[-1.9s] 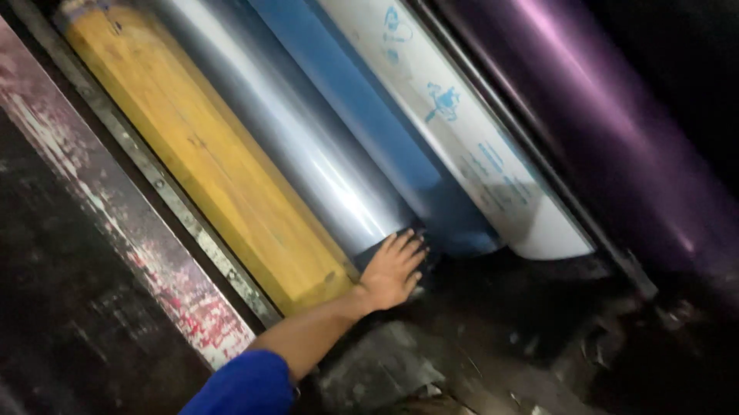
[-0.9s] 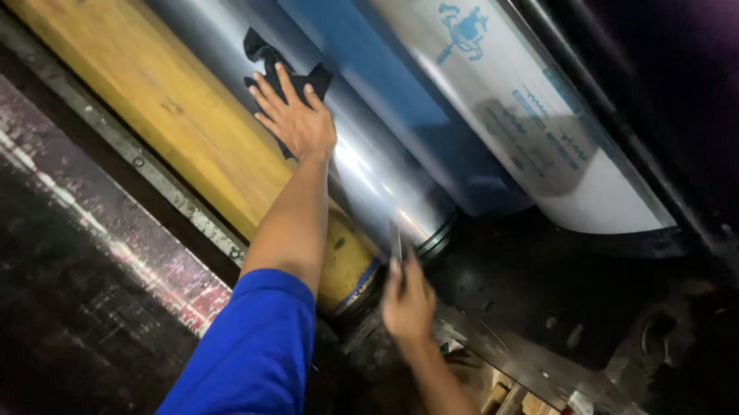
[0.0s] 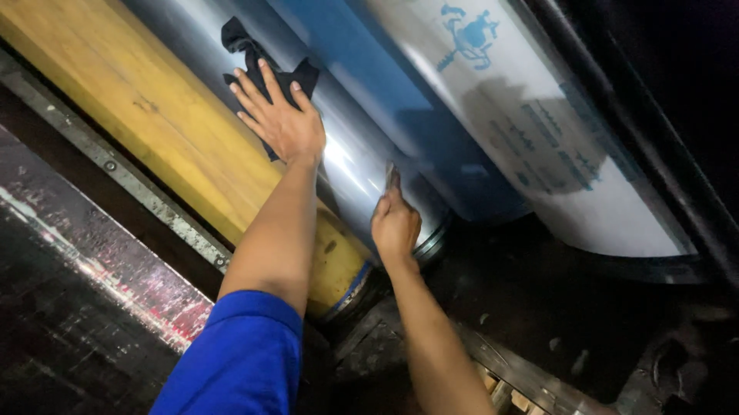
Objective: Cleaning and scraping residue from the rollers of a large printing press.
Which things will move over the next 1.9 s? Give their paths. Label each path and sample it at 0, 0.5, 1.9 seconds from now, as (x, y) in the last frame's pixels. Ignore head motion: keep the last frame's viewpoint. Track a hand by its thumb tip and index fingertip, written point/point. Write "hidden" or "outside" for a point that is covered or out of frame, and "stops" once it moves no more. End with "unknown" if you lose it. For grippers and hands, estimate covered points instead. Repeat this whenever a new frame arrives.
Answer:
small metal scraper blade: (391, 179) (376, 150) (358, 165)
right hand: (384, 198)/(393, 168) (373, 166)/(372, 162) (356, 192)/(351, 160)

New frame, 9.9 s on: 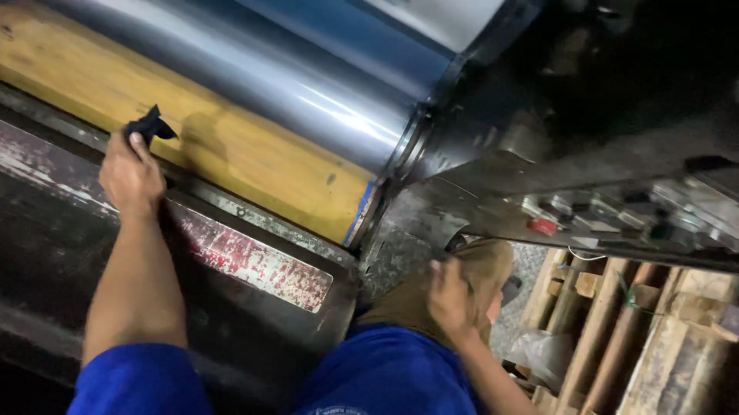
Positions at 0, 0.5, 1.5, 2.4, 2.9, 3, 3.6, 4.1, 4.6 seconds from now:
black cleaning rag: (147, 127) (159, 122) (158, 127) (157, 128) (147, 133) (145, 139) (158, 132) stops
small metal scraper blade: hidden (396, 164) (398, 166) (380, 184) (377, 194) (380, 197) (382, 192) stops
left hand: (137, 133)/(128, 130) (147, 129)/(139, 127) (144, 130)/(136, 136) (146, 130)/(138, 137) (140, 136)/(131, 138) (138, 139)/(128, 146) (147, 137)/(141, 143) (148, 141)/(143, 151) (150, 144)/(145, 149)
right hand: (435, 266)/(439, 268) (387, 173)/(395, 176) (387, 176)/(396, 177) (373, 183)/(368, 188) (374, 200)/(378, 202) (377, 201)/(381, 204) (380, 191)/(374, 197) stops

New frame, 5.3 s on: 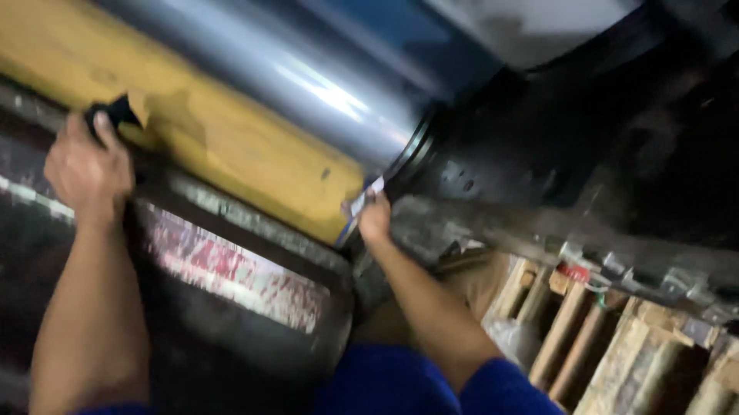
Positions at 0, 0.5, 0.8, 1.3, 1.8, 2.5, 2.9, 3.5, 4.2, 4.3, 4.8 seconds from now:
black cleaning rag: (112, 115) (110, 136) (108, 116) (119, 134) (116, 139) (110, 131) (111, 130) (110, 131) (111, 127) (108, 124) (110, 133)
small metal scraper blade: (373, 189) (373, 201) (374, 185) (380, 201) (382, 198) (395, 171) (391, 177) stops
right hand: (373, 195)/(365, 200) (372, 191)/(363, 196) (374, 187)/(365, 188) (374, 192)/(365, 191) (378, 189)/(373, 187) (387, 173)/(389, 179) (383, 181)/(386, 179) (383, 183)/(387, 180) (381, 183)/(384, 183) (379, 191)/(382, 188) (376, 189)/(383, 188)

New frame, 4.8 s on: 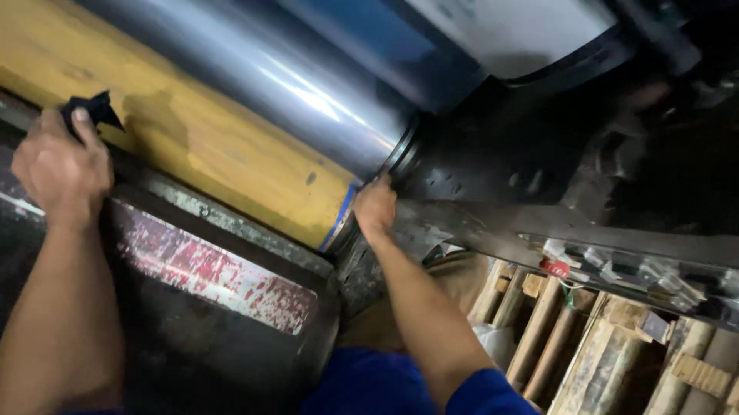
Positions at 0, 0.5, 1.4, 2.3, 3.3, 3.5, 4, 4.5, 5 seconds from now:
black cleaning rag: (90, 112) (98, 117) (175, 138) (138, 130) (147, 125) stops
small metal scraper blade: (383, 172) (378, 195) (404, 230) (382, 178) (384, 179) (380, 181) stops
left hand: (76, 119)/(69, 124) (82, 118)/(74, 127) (190, 170)/(172, 145) (136, 141)/(129, 123) stops
right hand: (370, 182)/(377, 181) (374, 195)/(372, 202) (403, 245)/(405, 243) (372, 187)/(381, 189) (368, 187)/(378, 187) (365, 192)/(374, 190) (367, 193)/(379, 184) (363, 192)/(369, 192) (368, 194)/(375, 191)

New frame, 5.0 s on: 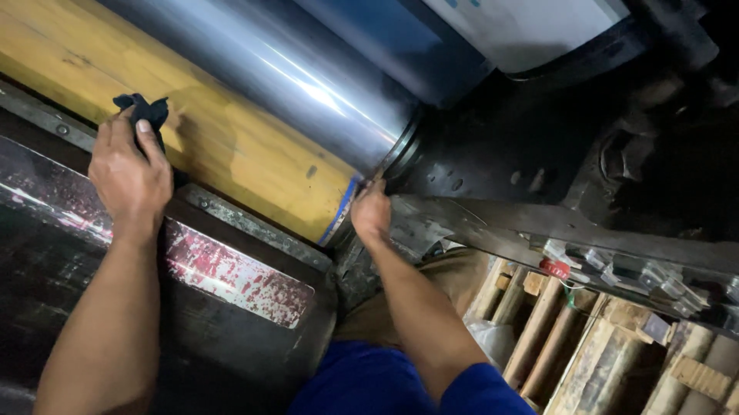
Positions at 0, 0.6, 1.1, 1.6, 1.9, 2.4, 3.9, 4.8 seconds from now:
small metal scraper blade: (378, 175) (376, 174) (376, 174) (381, 183) (375, 209) (380, 183) (370, 184) (371, 170)
left hand: (138, 127)/(131, 112) (134, 128)/(129, 114) (136, 132)/(132, 122) (137, 127)/(132, 113) (139, 130)/(134, 119) (137, 128)/(133, 117) (140, 126)/(136, 119) (146, 111)/(137, 106)
right hand: (366, 184)/(374, 182) (363, 183)/(369, 181) (366, 177)/(371, 171) (374, 187)/(365, 190) (370, 220)/(383, 219) (370, 191)/(384, 190) (365, 185)/(360, 184) (370, 170)/(362, 176)

